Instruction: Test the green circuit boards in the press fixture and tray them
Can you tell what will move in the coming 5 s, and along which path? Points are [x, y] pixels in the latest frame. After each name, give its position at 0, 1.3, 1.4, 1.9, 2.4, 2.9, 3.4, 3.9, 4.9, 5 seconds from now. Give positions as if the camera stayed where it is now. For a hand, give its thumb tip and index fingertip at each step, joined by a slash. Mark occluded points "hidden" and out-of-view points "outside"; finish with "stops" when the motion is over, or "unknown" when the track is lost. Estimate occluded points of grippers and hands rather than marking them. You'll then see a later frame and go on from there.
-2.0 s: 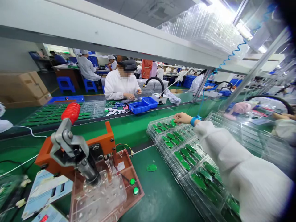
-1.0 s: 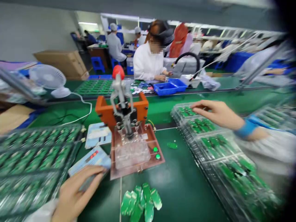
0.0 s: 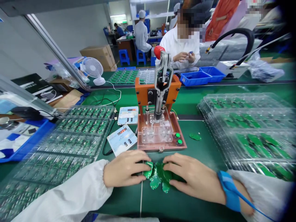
red-handled press lever: [159, 52] [159, 52] [159, 52] [159, 52] [157, 56] hidden [167, 112] [161, 113] [163, 110] [163, 110]
green circuit board: [148, 170] [149, 135] stops
green circuit board: [163, 171] [163, 134] stops
left hand: [146, 175]/[151, 169] [134, 134]/[138, 126] [118, 123]/[121, 119] [106, 119]/[108, 117] [107, 121]/[110, 119] [108, 120]/[111, 119] [108, 121]/[111, 120] [110, 121]/[113, 120] [132, 141]/[133, 121] [132, 141]/[132, 120]
right hand: [171, 179]/[163, 170] [166, 140]/[160, 133] [167, 140]/[160, 133] [183, 112]/[175, 111] unknown

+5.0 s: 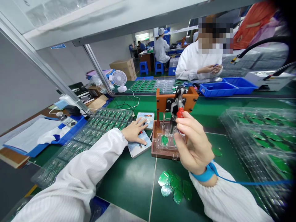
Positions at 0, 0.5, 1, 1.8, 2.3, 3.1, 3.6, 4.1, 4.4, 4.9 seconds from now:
left hand: [146, 144]/[148, 125] [141, 145]/[144, 124] [141, 147]/[143, 124] [130, 120]/[126, 122] stops
right hand: [175, 134]/[178, 125] [175, 135]/[179, 125] [175, 135]/[178, 124] [174, 136]/[180, 120] [170, 136]/[181, 123] [170, 135]/[182, 121] stops

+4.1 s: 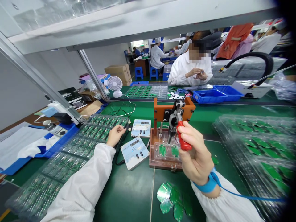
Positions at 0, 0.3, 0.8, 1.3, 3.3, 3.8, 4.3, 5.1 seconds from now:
red-handled press lever: [184, 136] [183, 136] [184, 136] [185, 136] [178, 81] stops
green circuit board: [175, 151] [175, 151] [175, 151] [175, 151] [276, 150] outside [263, 145] hidden
right hand: [177, 148]/[182, 136] [177, 148]/[182, 136] [178, 148]/[182, 136] [184, 148]/[183, 136] [279, 148]/[268, 147] outside/[295, 138] [260, 140]/[271, 147] [192, 216]/[186, 205]

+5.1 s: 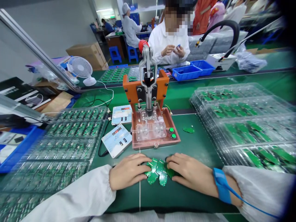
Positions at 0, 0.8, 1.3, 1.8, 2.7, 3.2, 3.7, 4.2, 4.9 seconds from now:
red-handled press lever: [143, 46] [143, 46] [143, 46] [143, 46] [141, 50] hidden [145, 109] [148, 113] [149, 107]
green circuit board: [149, 168] [144, 132] stops
green circuit board: [170, 170] [156, 131] [156, 133] [155, 136] [149, 139] [149, 139] [149, 139] [149, 139] hidden
left hand: [148, 178]/[150, 172] [147, 138]/[146, 133] [145, 139]/[147, 133] [129, 140]/[131, 130] [100, 125]/[102, 122] [103, 126]/[104, 123] [104, 127]/[106, 124] [106, 127]/[108, 125] [127, 142]/[127, 120]
right hand: [174, 179]/[169, 173] [157, 136]/[156, 131] [159, 139]/[153, 131] [161, 139]/[154, 130] [148, 19]/[141, 39] unknown

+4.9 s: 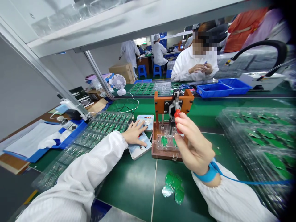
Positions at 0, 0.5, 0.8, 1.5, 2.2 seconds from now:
left hand: [147, 147]/[148, 126] [147, 146]/[148, 126] [144, 145]/[145, 125] [142, 148]/[144, 127] [131, 122]/[127, 125]

